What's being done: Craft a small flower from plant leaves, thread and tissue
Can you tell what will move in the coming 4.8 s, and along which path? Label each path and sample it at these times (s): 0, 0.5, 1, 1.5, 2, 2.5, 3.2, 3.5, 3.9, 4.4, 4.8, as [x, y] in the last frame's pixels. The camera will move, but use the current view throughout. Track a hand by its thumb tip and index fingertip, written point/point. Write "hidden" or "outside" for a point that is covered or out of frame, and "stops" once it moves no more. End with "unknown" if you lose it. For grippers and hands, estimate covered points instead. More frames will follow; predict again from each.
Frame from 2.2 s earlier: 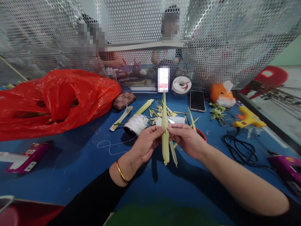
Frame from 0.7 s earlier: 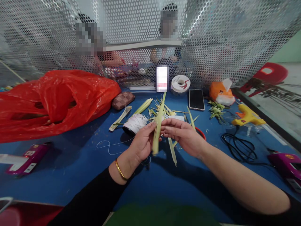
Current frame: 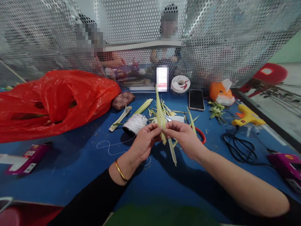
pale green leaf, broad and tapered: [161, 119] [161, 122] [160, 123] [160, 124] [167, 124] [175, 126] [168, 132] [167, 140] [174, 138] [161, 144] [168, 152]
pale curved leaf sheath strip: hidden hidden hidden hidden hidden hidden hidden [159, 148] [152, 143] [151, 147] [151, 150]
left hand: [165, 128]/[162, 129] [165, 128]/[161, 131] [163, 126]/[157, 130] [162, 126]/[159, 128] [173, 137]/[165, 137] [174, 142]/[172, 141] [169, 132]/[165, 137] [169, 131]/[164, 137] [164, 128]/[159, 132] [166, 128]/[165, 136] [161, 125]/[157, 133]
right hand: [162, 130]/[165, 131] [160, 132]/[166, 133] [159, 135]/[164, 133] [161, 132]/[166, 132] [171, 117]/[168, 123] [171, 120]/[171, 122] [166, 123]/[172, 132] [162, 129]/[166, 135] [166, 128]/[171, 135] [162, 131]/[164, 134] [167, 130]/[168, 134]

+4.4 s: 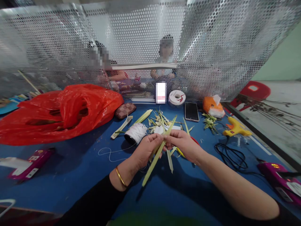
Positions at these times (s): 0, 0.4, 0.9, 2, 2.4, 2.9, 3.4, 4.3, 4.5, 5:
pale green leaf, broad and tapered: [160, 149] [166, 157] [186, 156] [170, 147] [177, 152] [154, 137] [157, 140] [160, 141] [155, 136] [145, 154]
pale curved leaf sheath strip: [151, 153] [151, 156] [148, 152] [112, 144] stops
narrow pale green leaf strip: [170, 159] [170, 159] [170, 159] [170, 159] [170, 159] [170, 159] [170, 156] [163, 151] [159, 144] [149, 152]
left hand: [164, 135]/[163, 143] [160, 133]/[157, 140] [153, 128]/[150, 133] [131, 122]/[130, 117] [176, 161]/[172, 167] [159, 138]/[159, 140] [162, 142]/[161, 144] [167, 145]/[164, 146] [164, 142]/[162, 142] [178, 175]/[185, 170]
right hand: [161, 138]/[162, 141] [164, 136]/[165, 141] [179, 138]/[184, 146] [175, 132]/[178, 142] [188, 132]/[191, 139] [172, 158]/[179, 163] [172, 161]/[177, 166] [164, 161]/[167, 162] [169, 154]/[170, 154] [178, 149]/[174, 151]

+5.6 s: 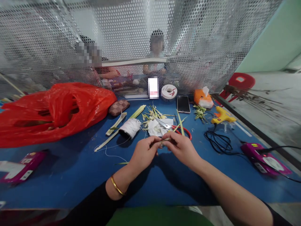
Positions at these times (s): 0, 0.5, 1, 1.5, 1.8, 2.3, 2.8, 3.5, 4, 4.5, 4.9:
pale green leaf, broad and tapered: [160, 144] [160, 144] [161, 144] [162, 143] [161, 144] [145, 161] [145, 160] [156, 148] [156, 144] [157, 146] [156, 146]
pointed green leaf strip: [181, 124] [181, 124] [181, 124] [181, 124] [181, 124] [183, 129] [181, 125] [166, 143] [165, 137] [166, 140] [165, 140]
left hand: [161, 143]/[164, 143] [160, 141]/[162, 144] [164, 142]/[163, 146] [166, 142]/[164, 150] [163, 142]/[164, 149] [159, 137]/[160, 141] [158, 137]/[159, 141] [163, 144]/[165, 149] [159, 141]/[162, 145] [162, 144]/[166, 145] [161, 144]/[165, 145]
right hand: [164, 142]/[163, 141] [165, 143]/[162, 139] [165, 141]/[164, 141] [167, 140]/[164, 143] [167, 140]/[164, 140] [185, 133]/[187, 137] [191, 129]/[190, 131] [170, 142]/[169, 143] [173, 132]/[176, 137] [165, 137]/[166, 144] [163, 144]/[164, 143]

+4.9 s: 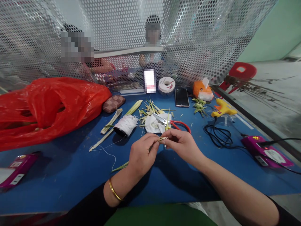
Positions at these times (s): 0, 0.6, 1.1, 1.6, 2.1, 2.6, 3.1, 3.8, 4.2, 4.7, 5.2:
pale green leaf, broad and tapered: [153, 144] [155, 141] [146, 146] [141, 160] [148, 144] [151, 143] [150, 143] [152, 145] [152, 143] [144, 158] [140, 160]
thin green leaf strip: [167, 125] [167, 125] [167, 131] [188, 120] [161, 136] [161, 137] [162, 136] hidden hidden hidden hidden
left hand: [158, 141]/[162, 142] [160, 141]/[160, 140] [155, 134]/[154, 137] [154, 134]/[154, 137] [157, 138]/[160, 139] [159, 141]/[163, 139] [157, 140]/[161, 137] [161, 141]/[160, 139] [159, 140]/[162, 143] [157, 136]/[158, 140] [151, 132]/[153, 136]
right hand: [159, 142]/[161, 140] [163, 138]/[162, 142] [171, 136]/[163, 137] [192, 127]/[192, 119] [170, 129]/[166, 129] [165, 132]/[161, 135] [166, 137]/[160, 135] [164, 138]/[161, 139] [162, 137]/[160, 141] [176, 131]/[173, 125] [179, 127]/[177, 115]

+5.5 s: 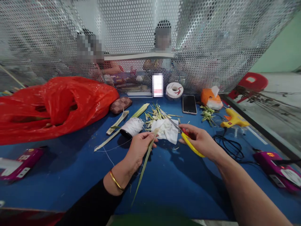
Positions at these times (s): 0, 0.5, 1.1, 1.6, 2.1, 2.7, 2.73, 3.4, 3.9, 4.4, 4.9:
pale green leaf, broad and tapered: [145, 162] [147, 157] [147, 156] [146, 156] [146, 156] [145, 156] stops
scissors with red and yellow handles: [183, 134] [180, 141] [178, 140] [177, 141] [177, 141] [176, 141] [176, 141] [176, 141] [176, 142] [176, 142] [177, 137]
left hand: [155, 134]/[157, 137] [157, 129]/[159, 130] [159, 129]/[161, 131] stops
right hand: [178, 139]/[177, 128] [174, 149]/[172, 136] [172, 146]/[170, 138] [172, 147]/[170, 138] [171, 146]/[170, 138] [172, 149]/[171, 137] [172, 149]/[171, 137] [172, 149]/[171, 138] [170, 147]/[170, 140] [170, 148]/[170, 138] [173, 142]/[173, 133]

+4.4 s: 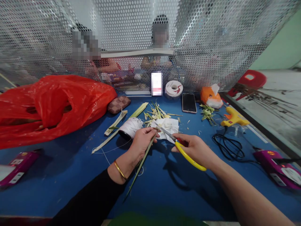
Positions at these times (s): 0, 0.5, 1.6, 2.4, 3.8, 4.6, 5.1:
pale green leaf, broad and tapered: [144, 159] [144, 159] [157, 166] [199, 113] [148, 128] [150, 139] [150, 140]
scissors with red and yellow handles: [177, 143] [177, 137] [180, 136] stops
left hand: [158, 130]/[160, 133] [159, 130]/[160, 132] [170, 140]/[171, 139] [149, 125]/[152, 128] [149, 121]/[152, 123] [147, 122]/[147, 127] [147, 120]/[148, 127]
right hand: [171, 148]/[170, 138] [173, 142]/[173, 133] [166, 137]/[169, 140] [231, 108]/[231, 111] [163, 144]/[166, 148] [160, 152]/[162, 156] [159, 154]/[159, 160]

